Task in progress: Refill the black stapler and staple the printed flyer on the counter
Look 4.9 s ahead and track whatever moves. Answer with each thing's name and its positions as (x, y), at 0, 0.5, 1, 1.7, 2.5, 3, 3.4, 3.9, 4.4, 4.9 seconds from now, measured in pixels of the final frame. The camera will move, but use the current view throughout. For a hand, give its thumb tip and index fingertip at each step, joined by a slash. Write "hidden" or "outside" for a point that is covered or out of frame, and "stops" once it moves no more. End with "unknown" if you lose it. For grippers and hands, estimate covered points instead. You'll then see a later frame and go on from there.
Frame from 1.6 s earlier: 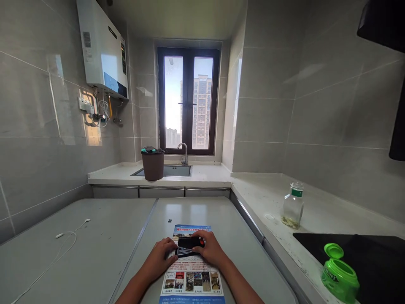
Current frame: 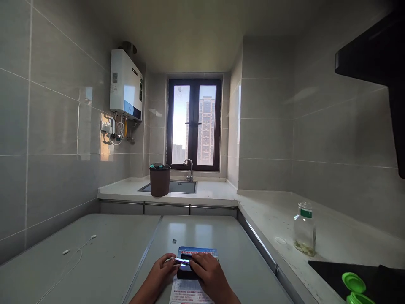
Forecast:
black stapler: (187, 266) (192, 258) (198, 258) (195, 269) (197, 265) (198, 272) stops
small strip of staples: (174, 241) (174, 241) (174, 241) (174, 241) (174, 241) (174, 241) (174, 241) (174, 241) (174, 241) (176, 249)
left hand: (175, 260)/(177, 259) (173, 264)/(177, 258) (168, 255)/(171, 250) (171, 254)/(175, 255) (181, 276)/(189, 271) (172, 255)/(175, 265) (171, 253)/(172, 267) (172, 255)/(166, 268) (171, 250)/(170, 264) (172, 247)/(175, 251)
right hand: (197, 270)/(188, 264) (207, 264)/(195, 255) (201, 265)/(199, 255) (198, 277)/(200, 261) (183, 284)/(179, 286) (212, 243)/(209, 245) (229, 241)/(227, 242) (224, 250)/(223, 253) (222, 252)/(220, 258) (222, 252)/(221, 258)

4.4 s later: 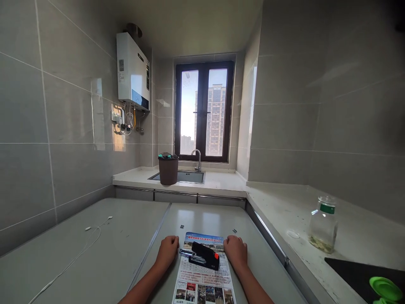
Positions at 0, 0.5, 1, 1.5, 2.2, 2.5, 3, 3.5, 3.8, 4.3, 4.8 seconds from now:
black stapler: (204, 257) (204, 257) (204, 257) (202, 253) (201, 254) (201, 254) (201, 253) (205, 250) (211, 247) (205, 254) (204, 256)
small strip of staples: (182, 226) (183, 234) (185, 243) (189, 245) hidden hidden hidden hidden hidden hidden hidden
left hand: (178, 234)/(178, 246) (180, 231)/(183, 234) (183, 242)/(185, 243) (184, 248)/(187, 247) (185, 251)/(189, 249) (186, 253)/(190, 251) (184, 254)/(188, 250) (184, 255)/(187, 252) (186, 252)/(191, 253) (191, 258)/(195, 262) (192, 259)/(195, 263)
right hand: (228, 239)/(227, 245) (229, 239)/(227, 244) (221, 232)/(221, 242) (202, 260)/(200, 248) (203, 260)/(199, 248) (202, 260)/(200, 247) (202, 260)/(199, 248) (205, 254)/(203, 241) (210, 246)/(208, 238) (206, 253)/(204, 243) (205, 255)/(203, 245)

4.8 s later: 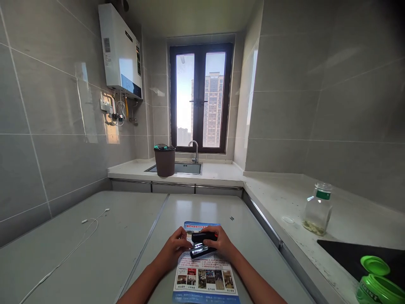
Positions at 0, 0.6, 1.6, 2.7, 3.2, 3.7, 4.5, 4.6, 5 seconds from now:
black stapler: (202, 243) (202, 243) (224, 217) (217, 225) (218, 227) (218, 237) (222, 254) (221, 255) (213, 256)
printed flyer: (204, 259) (204, 259) (198, 258) (196, 261) (183, 266) (186, 254) (184, 257) stops
left hand: (191, 247)/(194, 251) (187, 246)/(189, 249) (181, 245)/(187, 234) (181, 244)/(189, 241) (176, 229)/(179, 226) (169, 225)/(173, 219) stops
right hand: (204, 242)/(201, 234) (202, 242)/(200, 233) (223, 218)/(225, 214) (219, 227)/(217, 220) (219, 226)/(218, 219) (215, 229)/(217, 235) (220, 236)/(221, 249) (219, 236)/(219, 248) (212, 240)/(213, 252)

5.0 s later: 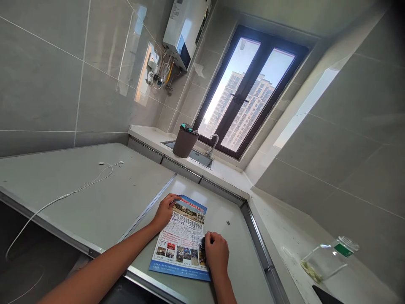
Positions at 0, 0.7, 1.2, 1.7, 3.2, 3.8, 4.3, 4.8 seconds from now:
black stapler: (205, 246) (204, 246) (207, 244) (204, 247) (188, 219) (235, 251) (172, 220) (172, 220)
printed flyer: (184, 236) (184, 237) (184, 236) (184, 237) (172, 230) stops
left hand: (175, 202)/(182, 198) (175, 202)/(182, 198) (175, 201)/(182, 198) (175, 201)/(182, 198) (175, 206)/(176, 200) (175, 202)/(174, 204) (173, 198)/(170, 204) (158, 190)/(155, 198)
right hand: (210, 232)/(206, 243) (209, 233)/(206, 242) (210, 232)/(206, 242) (210, 233)/(205, 241) (189, 226)/(186, 216) (226, 247)/(227, 239) (223, 228)/(222, 222) (181, 202)/(181, 195)

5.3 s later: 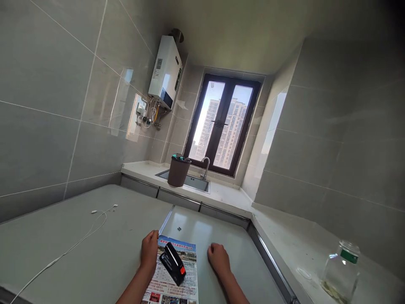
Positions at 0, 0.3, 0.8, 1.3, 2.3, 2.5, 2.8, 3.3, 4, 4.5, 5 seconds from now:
black stapler: (173, 263) (173, 263) (173, 263) (171, 258) (201, 264) (202, 266) (204, 268) (204, 268) (200, 264) stops
left hand: (158, 232)/(155, 241) (160, 232)/(157, 240) (163, 230)/(159, 240) (164, 230)/(160, 240) (186, 276)/(190, 264) (184, 276)/(189, 263) (183, 269)/(188, 266) (185, 271)/(189, 260) (186, 261)/(188, 261) unknown
right hand: (212, 246)/(209, 255) (256, 267)/(253, 275) (246, 248)/(245, 262) (174, 271)/(173, 255) (204, 271)/(203, 255) (205, 273)/(204, 255) (215, 253)/(214, 269) (217, 257)/(217, 271) (200, 267)/(205, 261) (203, 265)/(198, 259) (202, 265)/(197, 261)

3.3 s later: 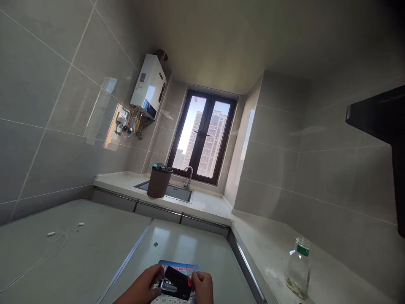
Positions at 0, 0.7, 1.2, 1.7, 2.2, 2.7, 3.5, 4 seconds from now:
black stapler: (177, 284) (172, 280) (169, 279) (170, 279) (181, 275) (181, 281) (184, 284) (184, 284)
left hand: (157, 292)/(162, 278) (159, 280)/(161, 281) unknown
right hand: (192, 270)/(192, 286) (173, 285)/(179, 277) (177, 282)/(171, 276) (175, 281)/(170, 277) (183, 281)/(184, 273) (184, 282)/(187, 270) (207, 270)/(202, 273) (214, 280)/(210, 270)

